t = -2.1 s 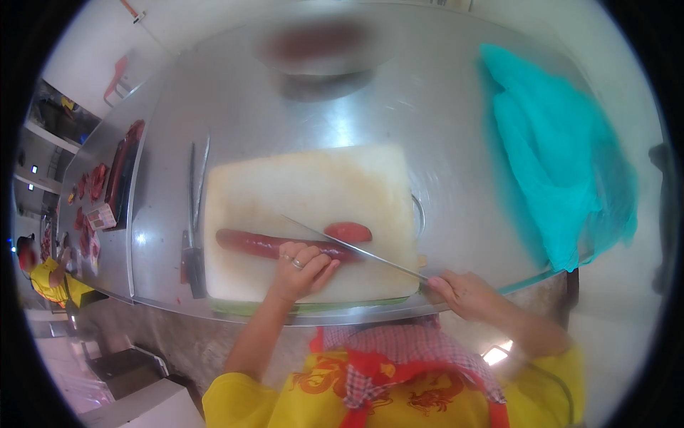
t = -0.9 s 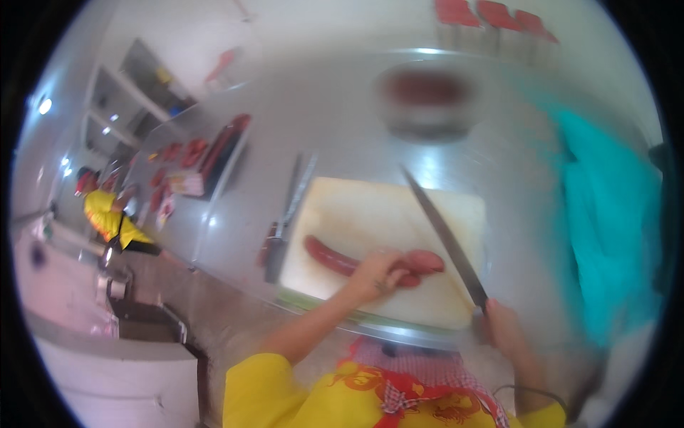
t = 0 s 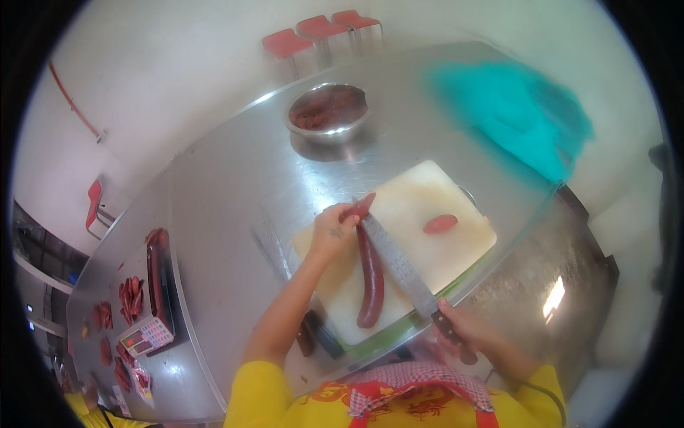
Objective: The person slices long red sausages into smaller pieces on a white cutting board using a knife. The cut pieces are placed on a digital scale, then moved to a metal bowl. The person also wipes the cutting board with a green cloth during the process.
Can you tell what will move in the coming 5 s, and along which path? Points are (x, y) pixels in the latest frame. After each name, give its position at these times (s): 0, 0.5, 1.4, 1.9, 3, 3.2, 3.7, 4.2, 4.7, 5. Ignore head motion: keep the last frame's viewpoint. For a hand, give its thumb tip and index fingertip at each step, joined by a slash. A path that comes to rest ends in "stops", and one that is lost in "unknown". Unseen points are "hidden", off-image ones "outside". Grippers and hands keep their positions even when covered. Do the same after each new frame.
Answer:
long kitchen knife with brown handle: (408, 280) (406, 277) (283, 293) (280, 312) (281, 309) (284, 314) (312, 308) (307, 307) (321, 320) (319, 310)
oval red sausage slice: (361, 207) (377, 202) (157, 293) (118, 309) stops
dark red sausage slice: hidden hidden hidden (132, 317) (201, 365) (201, 364) (219, 347) stops
left hand: (356, 218)/(355, 210) (362, 213)/(360, 203) (131, 307)/(125, 301) (148, 324)/(134, 305) (208, 370)/(206, 359) (209, 368)/(206, 357) (200, 336)/(192, 325) (153, 291)/(150, 285) (142, 271)/(143, 267) (148, 276)/(146, 274)
right hand: (443, 295)/(439, 332) (437, 282)/(436, 318) (314, 324)/(323, 354) (305, 333)/(309, 362) (302, 325)/(309, 354) (302, 329)/(311, 358) (337, 330)/(340, 356) (330, 331)/(335, 359) (340, 338)/(337, 365) (340, 343)/(337, 369)

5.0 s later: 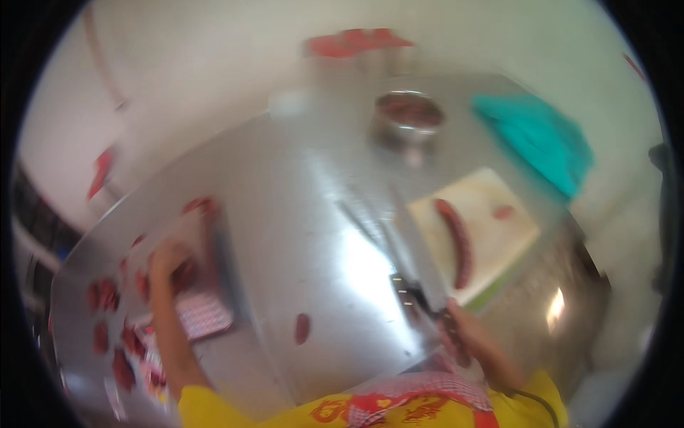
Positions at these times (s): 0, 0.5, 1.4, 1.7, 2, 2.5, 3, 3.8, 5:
long kitchen knife with brown handle: (430, 273) (482, 237) (490, 228) (504, 238) (516, 238) (488, 249) (505, 241) (505, 204) (425, 240)
long red sausage: (461, 242) (461, 242) (485, 249) (483, 247) (483, 246) (479, 250) (479, 252) (465, 243) (465, 243)
small red sausage slice: hidden (312, 231) (412, 233) stops
oval red sausage slice: hidden hidden hidden hidden hidden (494, 234) (494, 234) (480, 213) (149, 286)
left hand: (183, 250)/(179, 248) (313, 237)/(312, 229) (493, 259)/(477, 246) (489, 256)/(488, 247) (489, 255)/(493, 248) (487, 256)/(489, 249) (486, 256)/(487, 251) (482, 218)/(472, 213) (166, 251)/(163, 249)
right hand: (454, 299)/(444, 330) (504, 259)/(493, 288) (531, 234)/(531, 247) (539, 230)/(538, 234) (549, 221)/(552, 219) (518, 235)/(519, 237) (531, 229)/(533, 235) (533, 223)/(535, 236) (463, 266)/(463, 294)

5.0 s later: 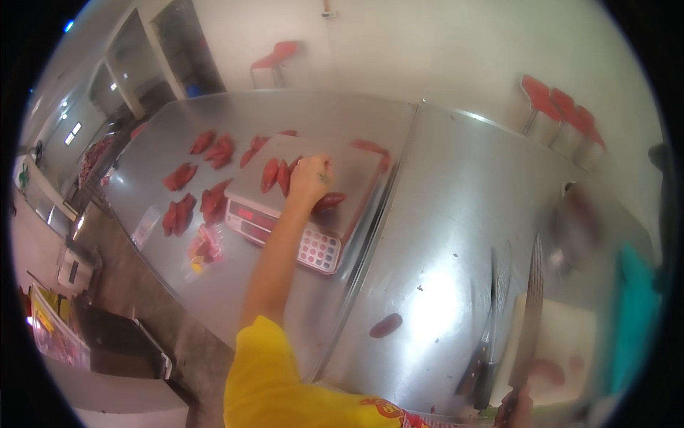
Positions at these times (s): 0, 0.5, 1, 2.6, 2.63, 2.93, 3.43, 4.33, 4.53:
long kitchen knife with brown handle: (527, 337) (531, 362) (538, 336) (558, 346) (557, 344) (558, 326) stops
bunch of red sausage slices: (315, 190) (315, 190) (315, 190) (315, 190) (315, 190) (315, 190) (315, 190) (293, 191) (300, 192)
left hand: (330, 164)/(326, 160) (395, 340)/(398, 320) (396, 332)/(396, 322) (319, 317)/(315, 305) (322, 321)/(317, 309) (358, 354)/(354, 344) (401, 407)/(397, 400) (264, 164)/(268, 164) (283, 161)/(290, 165)
right hand: (529, 380)/(508, 400) (530, 393)/(508, 409) (532, 376)/(517, 393) (552, 384)/(555, 387) (553, 383)/(556, 385) (562, 363)/(566, 361) (557, 331)/(558, 329) (301, 181)/(331, 175) (297, 172)/(319, 167)

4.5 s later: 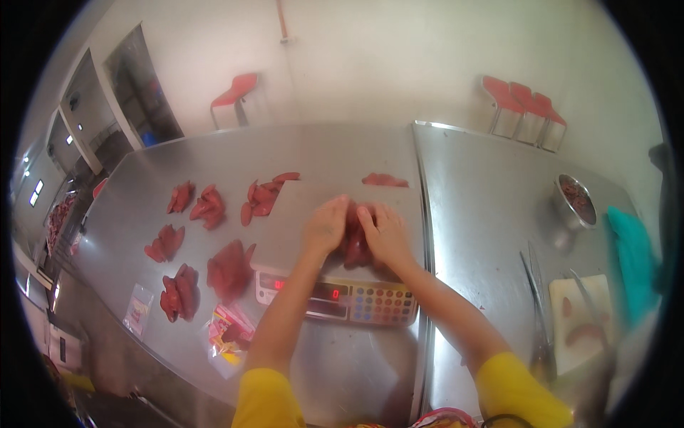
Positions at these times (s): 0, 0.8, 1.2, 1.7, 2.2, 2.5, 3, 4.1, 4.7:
bunch of red sausage slices: (357, 233) (331, 325) (309, 364) (309, 363) (308, 361) (305, 352) (324, 229) (355, 231) (355, 231)
dark red sausage slice: (471, 350) (471, 350) (471, 350) (471, 350) (471, 350) (471, 350) (471, 350) (479, 312) (467, 303)
left hand: (342, 201)/(342, 203) (324, 307)/(313, 287) (295, 356)/(292, 343) (281, 373)/(270, 360) (340, 384)/(287, 362) (324, 365)/(294, 347) (342, 269)/(333, 218) (306, 199)/(303, 193) (303, 197)/(301, 193)
right hand: (364, 213)/(377, 204) (340, 303)/(335, 288) (313, 352)/(313, 337) (416, 354)/(413, 346) (305, 351)/(308, 327) (303, 340)/(298, 325) (334, 214)/(340, 199) (473, 323)/(473, 309) (461, 315)/(462, 293)

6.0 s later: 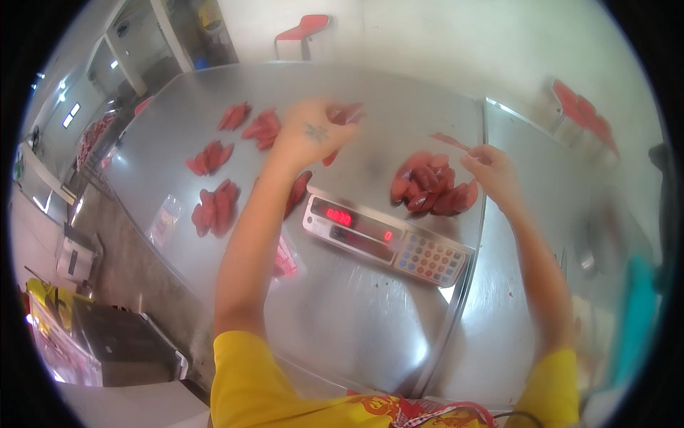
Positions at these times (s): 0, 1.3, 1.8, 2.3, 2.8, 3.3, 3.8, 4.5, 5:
bunch of red sausage slices: (432, 184) (430, 185) (476, 211) (492, 220) (452, 306) (439, 308) (426, 311) (357, 295) (174, 168)
oval red sausage slice: (344, 113) (379, 340) stops
left hand: (355, 134)/(347, 117) (425, 159)/(407, 145) (483, 185)/(479, 182) (486, 199)/(485, 189) (446, 303)/(449, 278) (441, 319)/(434, 296) (428, 319)/(421, 294) (350, 315)/(339, 274) (158, 166)/(170, 153)
right hand: (465, 158)/(470, 156) (464, 178)/(480, 176) (497, 192)/(485, 179) (510, 202)/(498, 187) (476, 291)/(464, 271) (449, 307)/(448, 287) (431, 307)/(434, 289) (356, 295)/(353, 267) (163, 157)/(168, 147)

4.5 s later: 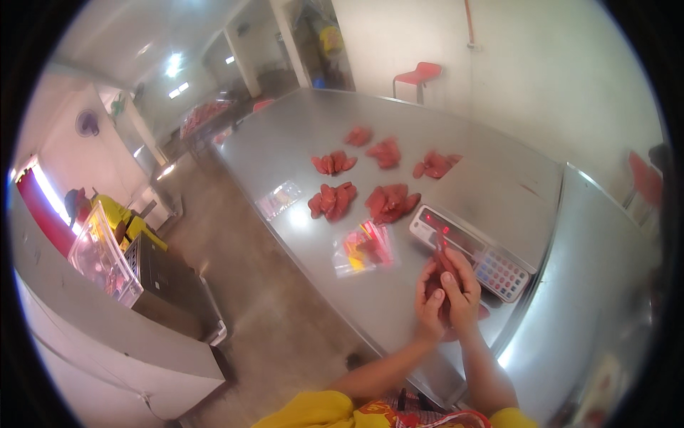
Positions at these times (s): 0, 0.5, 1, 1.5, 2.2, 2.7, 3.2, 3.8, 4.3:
bunch of red sausage slices: (442, 280) (305, 157) (318, 145) (311, 145) (300, 145) stops
oval red sausage slice: (442, 336) (442, 336) (442, 336) (442, 336) (506, 288) (492, 208) (484, 180) (484, 180) hidden
oval red sausage slice: (501, 317) (501, 317) (501, 317) (501, 317) (487, 303) (324, 170) hidden hidden hidden
left hand: (435, 290)/(433, 261) (293, 150)/(305, 144) (315, 140)/(318, 139) (316, 127)/(317, 120) (478, 298)/(482, 296) (321, 164)/(321, 156) (297, 136)/(296, 136) (398, 138)/(399, 135) (487, 181)/(485, 175)
right hand: (444, 275)/(447, 253) (299, 145)/(304, 139) (317, 145)/(322, 146) (416, 203)/(424, 198) (502, 301)/(511, 304) (511, 210)/(518, 207) (518, 288)/(532, 282) outside outside

